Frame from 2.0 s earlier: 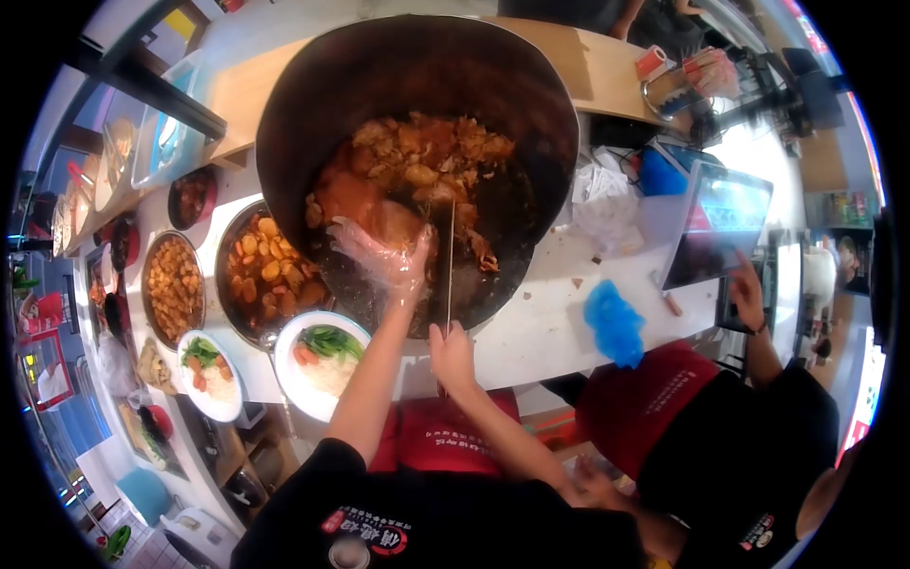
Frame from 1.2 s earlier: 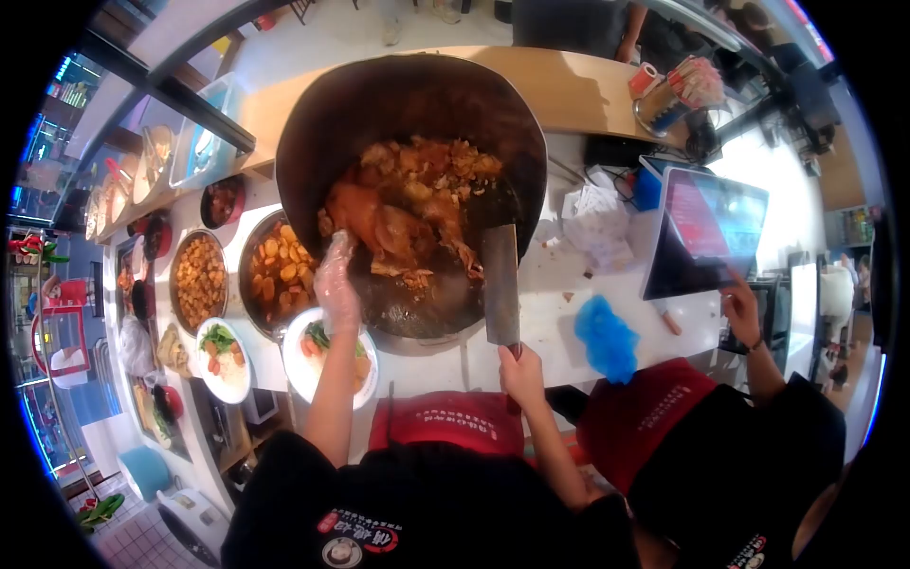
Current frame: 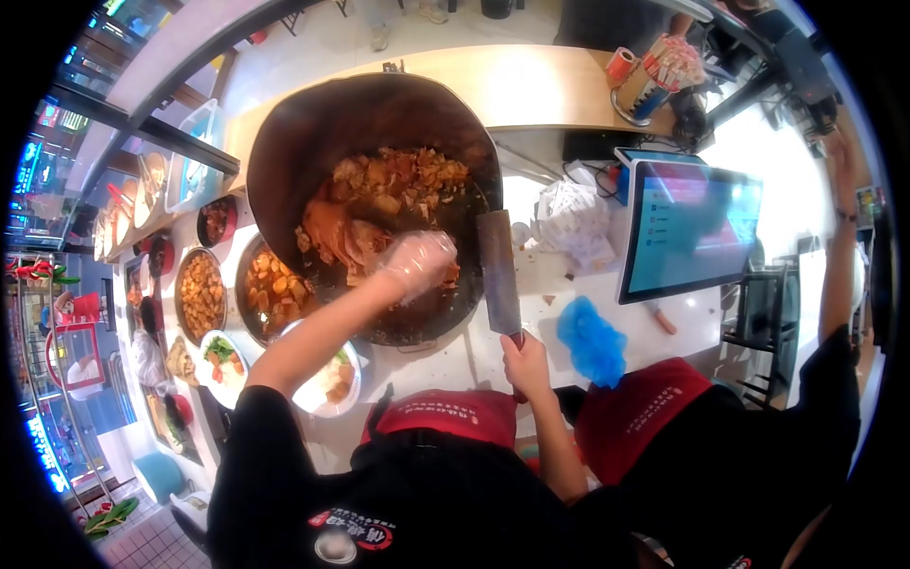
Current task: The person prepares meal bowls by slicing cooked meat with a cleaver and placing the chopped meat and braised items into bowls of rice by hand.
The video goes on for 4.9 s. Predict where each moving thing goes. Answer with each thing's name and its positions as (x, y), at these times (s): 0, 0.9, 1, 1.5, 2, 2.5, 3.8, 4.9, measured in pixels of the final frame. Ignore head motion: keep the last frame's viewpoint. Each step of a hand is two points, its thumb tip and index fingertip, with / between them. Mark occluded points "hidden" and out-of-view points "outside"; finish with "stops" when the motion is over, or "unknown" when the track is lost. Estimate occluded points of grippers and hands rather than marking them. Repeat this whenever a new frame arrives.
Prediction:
steel cleaver: (499, 273) (472, 279) (464, 284) (458, 271) (467, 263) stops
portion of braised pork: (444, 267) (426, 296) (425, 297) (433, 285) stops
left hand: (437, 264)/(442, 257) (432, 306)/(414, 277) (430, 310)/(404, 275) (435, 294)/(423, 266) (389, 279)/(379, 244) (399, 213)/(381, 180) (404, 282)/(401, 276) (443, 303)/(408, 269)
right hand: (504, 340)/(506, 348) (486, 340)/(491, 347) (480, 338)/(488, 344) (474, 327)/(483, 329) (480, 318)/(492, 325) (480, 318)/(491, 325) (486, 320)/(496, 324) (493, 317)/(501, 326)

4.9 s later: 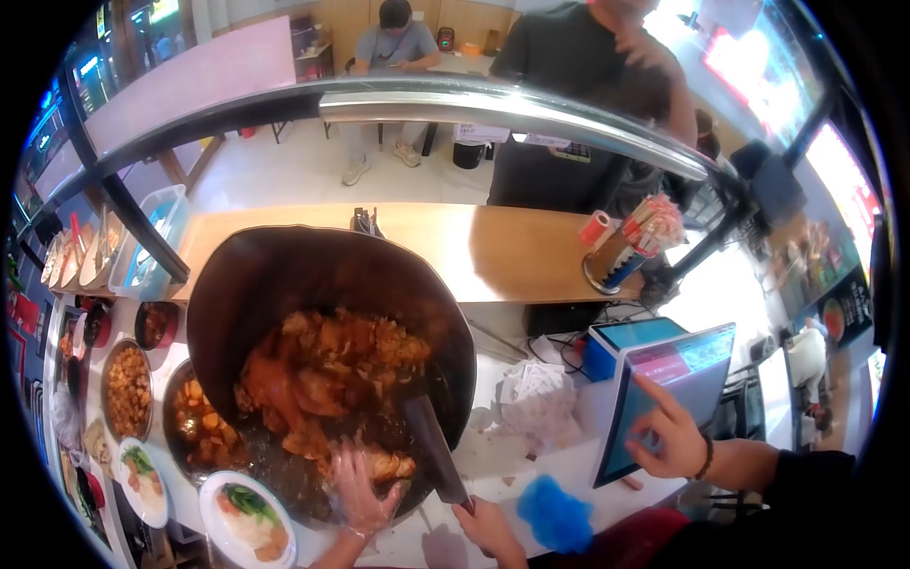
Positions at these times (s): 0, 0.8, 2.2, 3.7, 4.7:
steel cleaver: (432, 447) (430, 445) (376, 476) (428, 512) (429, 490)
portion of braised pork: (385, 464) (387, 466) (368, 464) (388, 474) (361, 472)
left hand: (398, 490)/(360, 452) (394, 481)/(360, 447) (343, 496)/(335, 473) (383, 510)/(365, 463) (343, 487)/(321, 458)
right hand: (454, 507)/(462, 514) (458, 503)/(469, 516) (393, 530)/(410, 534) outside (440, 550)/(449, 556)

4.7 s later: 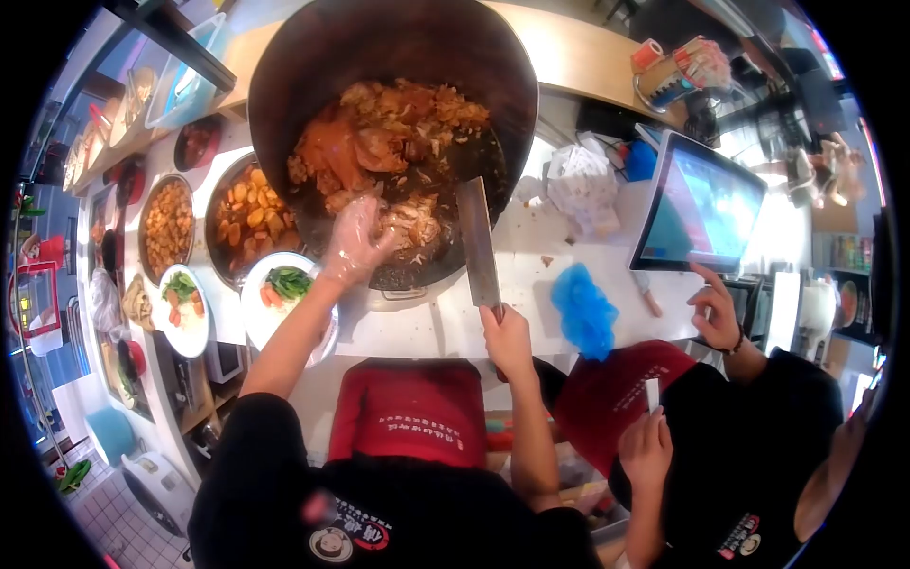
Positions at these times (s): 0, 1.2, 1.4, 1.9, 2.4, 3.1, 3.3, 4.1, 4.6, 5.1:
steel cleaver: (478, 242) (428, 216) (417, 227) (396, 250) (468, 259) (442, 246) (438, 247) (428, 242) stops
portion of braised pork: (412, 225) (397, 233) (397, 233) (397, 233) (417, 224) (439, 230) stops
left hand: (398, 231)/(377, 205) (333, 231)/(355, 223) (334, 238)/(349, 223) (349, 244)/(349, 223) (408, 240)/(380, 209) (445, 240)/(426, 205) (441, 244)/(437, 217) (349, 216)/(355, 201) (256, 300)/(255, 292) (323, 321)/(315, 307)
right hand: (482, 309)/(488, 321) (425, 279)/(436, 289) (414, 286)/(428, 294) (399, 312)/(411, 321) (466, 318)/(467, 333) (428, 304)/(435, 322) (428, 307)/(433, 325) (435, 294)/(435, 312) (441, 292)/(442, 310) unknown

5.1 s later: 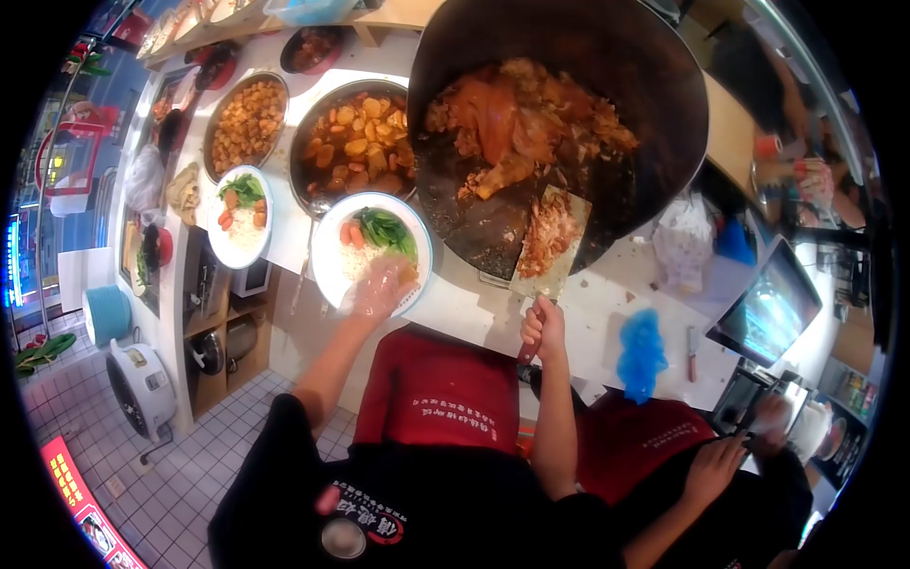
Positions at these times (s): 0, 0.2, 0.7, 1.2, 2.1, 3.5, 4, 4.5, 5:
steel cleaver: (551, 242) (551, 242) (551, 242) (552, 242) (553, 243) (555, 243) (554, 242) (553, 244) (478, 245)
portion of braised pork: (548, 235) (548, 235) (547, 235) (548, 235) (549, 235) (551, 235) (551, 235) (548, 237) (469, 239)
braised tofu cube: (405, 273) (383, 270) (360, 253) stops
braised tofu cube: (387, 292) (387, 292) (387, 292) (387, 292) (384, 277) (386, 269) (394, 261) stops
braised tofu cube: (372, 296) (372, 296) (372, 296) (370, 292) hidden hidden (401, 275) stops
left hand: (410, 281)/(405, 263) (392, 272)/(392, 265) (361, 255)/(362, 244) (387, 292)/(371, 274) (376, 272)/(383, 252) (386, 272)/(379, 265) (400, 271)/(391, 254) (356, 266)/(359, 260) (457, 297)/(427, 248)

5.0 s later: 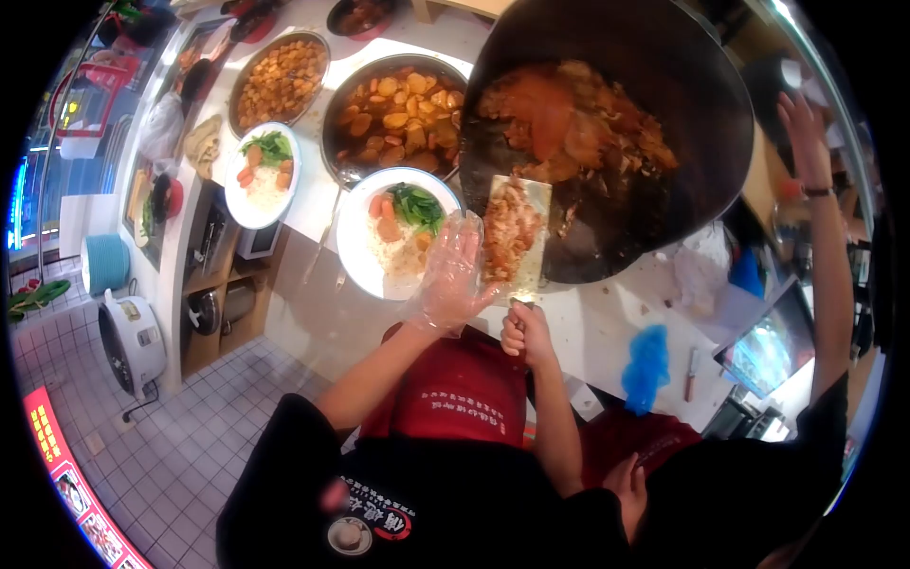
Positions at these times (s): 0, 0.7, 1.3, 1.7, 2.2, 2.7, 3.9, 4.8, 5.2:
steel cleaver: (516, 238) (402, 271) (474, 271) (511, 260) (610, 242) (619, 232) (628, 228) (637, 243) (632, 243)
portion of braised pork: (509, 230) (380, 230) (385, 248) stops
small pale slice of pork: hidden hidden hidden hidden hidden hidden (597, 94) (614, 208) (609, 224)
left hand: (493, 287)/(472, 233) (390, 241)/(379, 220) (379, 248)/(378, 234) (382, 275)/(390, 266) (495, 193)/(499, 162) (579, 133)/(595, 105) (626, 97)/(601, 98) (599, 217)/(597, 204) (592, 222)/(593, 216)
right hand: (516, 301)/(517, 321) (418, 314)/(432, 328) (500, 332)/(513, 347) (529, 325)/(541, 344) (600, 305)/(598, 326) (611, 292)/(611, 313) (618, 286)/(619, 309) (621, 296)/(616, 313) (615, 302)/(613, 313)

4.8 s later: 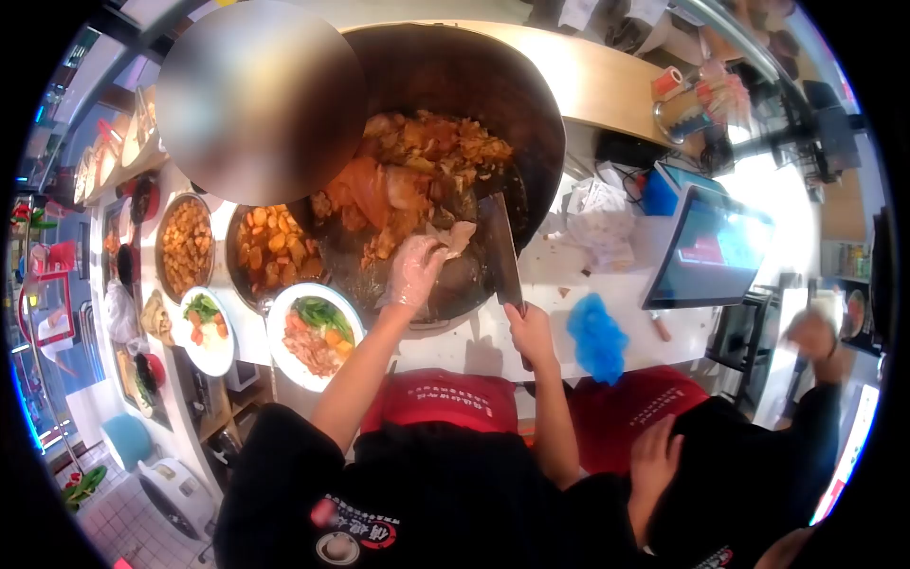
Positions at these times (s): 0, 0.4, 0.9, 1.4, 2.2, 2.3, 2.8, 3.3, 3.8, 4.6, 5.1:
steel cleaver: (502, 249) (501, 249) (496, 234) (481, 236) (465, 253) (460, 250) (448, 261) (477, 269) (504, 253) (447, 262) (458, 276)
small pale slice of pork: (454, 239) (466, 248) (460, 251) (453, 253) (452, 256) (451, 256) (441, 261) (440, 260) (435, 262) stops
left hand: (444, 254)/(439, 242) (451, 254)/(451, 248) (441, 256)/(441, 246) (438, 255)/(438, 245) (434, 257)/(436, 248) (434, 258)/(435, 249) (414, 261)/(414, 253) (424, 271)/(419, 242) (448, 240)/(448, 227) (391, 254)/(403, 244) (416, 269)/(416, 247)
right hand: (508, 305)/(513, 320) (510, 309)/(518, 317) (506, 293)/(514, 299) (489, 293)/(499, 299) (477, 309)/(487, 315) (474, 311)/(485, 316) (458, 320)/(470, 326) (483, 336)/(489, 341) (503, 320)/(508, 330) (449, 321)/(460, 328) (464, 333)/(466, 348)

